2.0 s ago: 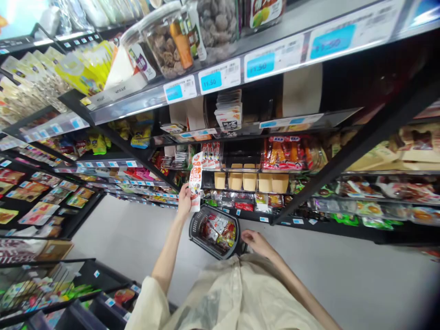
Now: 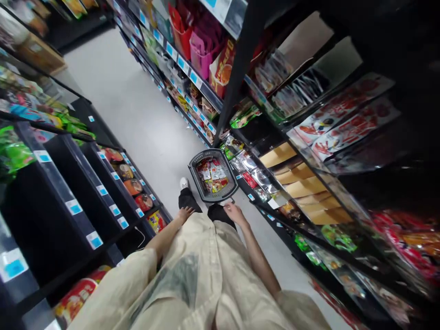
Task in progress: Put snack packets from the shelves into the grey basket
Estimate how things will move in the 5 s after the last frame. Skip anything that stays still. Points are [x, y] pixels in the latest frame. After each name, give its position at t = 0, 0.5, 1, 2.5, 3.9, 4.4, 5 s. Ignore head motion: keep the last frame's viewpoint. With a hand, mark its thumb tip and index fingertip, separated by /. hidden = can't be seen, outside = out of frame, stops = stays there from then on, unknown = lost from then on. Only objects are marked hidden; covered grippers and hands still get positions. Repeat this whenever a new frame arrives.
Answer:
white and red snack packet: hidden hidden [216, 173] [212, 193] hidden [221, 177] [207, 180]
left hand: [189, 216]/[195, 212] [180, 198]/[181, 198] [179, 199]/[184, 200] [184, 203]/[187, 202] unknown
right hand: [224, 207]/[223, 206] [201, 190]/[203, 191] [211, 173]/[212, 172] [216, 191]/[217, 192] unknown

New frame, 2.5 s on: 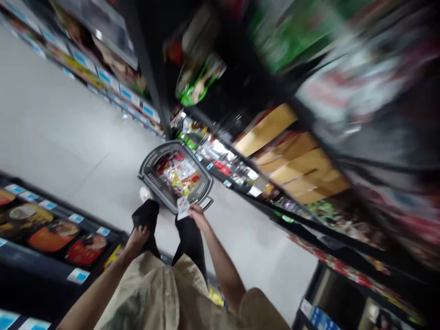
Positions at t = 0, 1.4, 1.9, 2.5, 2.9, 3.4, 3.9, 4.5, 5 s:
white and red snack packet: [183, 207] hidden [186, 205] [160, 225] [159, 227] [266, 202] [403, 77] [416, 64] [416, 64]

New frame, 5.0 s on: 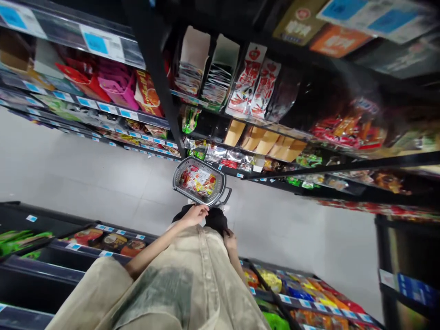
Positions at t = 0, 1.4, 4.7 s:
right hand: [224, 229]/[222, 233] [230, 231]/[226, 229] [206, 216]/[203, 205]

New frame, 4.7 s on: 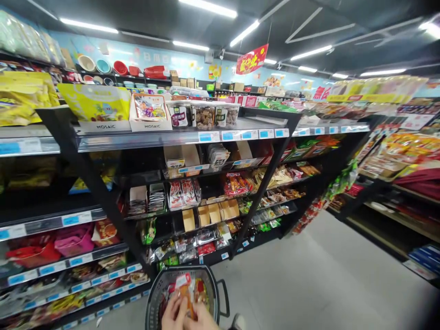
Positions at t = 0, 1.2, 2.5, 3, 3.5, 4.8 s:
right hand: [179, 315]/[176, 308] [226, 248]/[224, 246] [234, 184]/[232, 182] [237, 188]/[238, 184] [229, 259]/[227, 260] unknown

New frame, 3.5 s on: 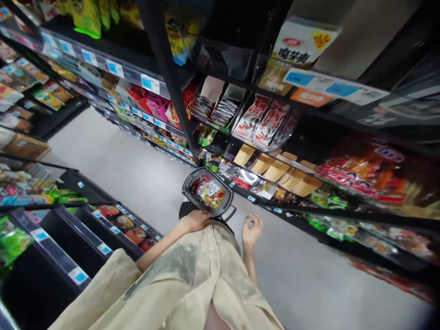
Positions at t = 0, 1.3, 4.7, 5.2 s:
yellow and white snack packet: hidden hidden [204, 191] [194, 205]
left hand: [208, 219]/[211, 218] [196, 183]/[198, 183] [214, 174]/[216, 172] [211, 189]/[217, 186]

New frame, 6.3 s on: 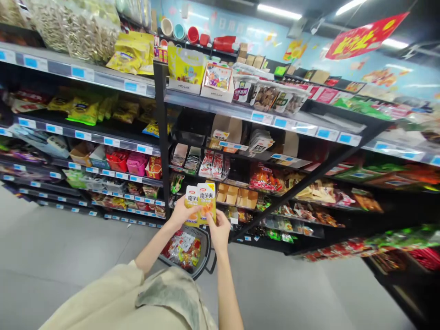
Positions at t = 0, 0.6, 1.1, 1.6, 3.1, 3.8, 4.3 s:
yellow and white snack packet: [207, 203] [229, 199] [234, 191] [222, 175] [218, 129] [202, 125] [202, 125]
yellow and white snack packet: [192, 206] [188, 196] [166, 218] [193, 223] [162, 196] [168, 177] [184, 168]
left hand: [203, 208]/[198, 198] [195, 190]/[192, 191] [176, 210]/[171, 211] [196, 209]/[198, 212] [163, 188]/[167, 187] [168, 174]/[170, 171] [183, 170]/[188, 166]
right hand: [208, 213]/[209, 211] [228, 209]/[228, 204] [230, 194]/[228, 194] [226, 174]/[234, 167] [221, 122]/[231, 114] [215, 124]/[218, 129] [184, 160]/[187, 161]

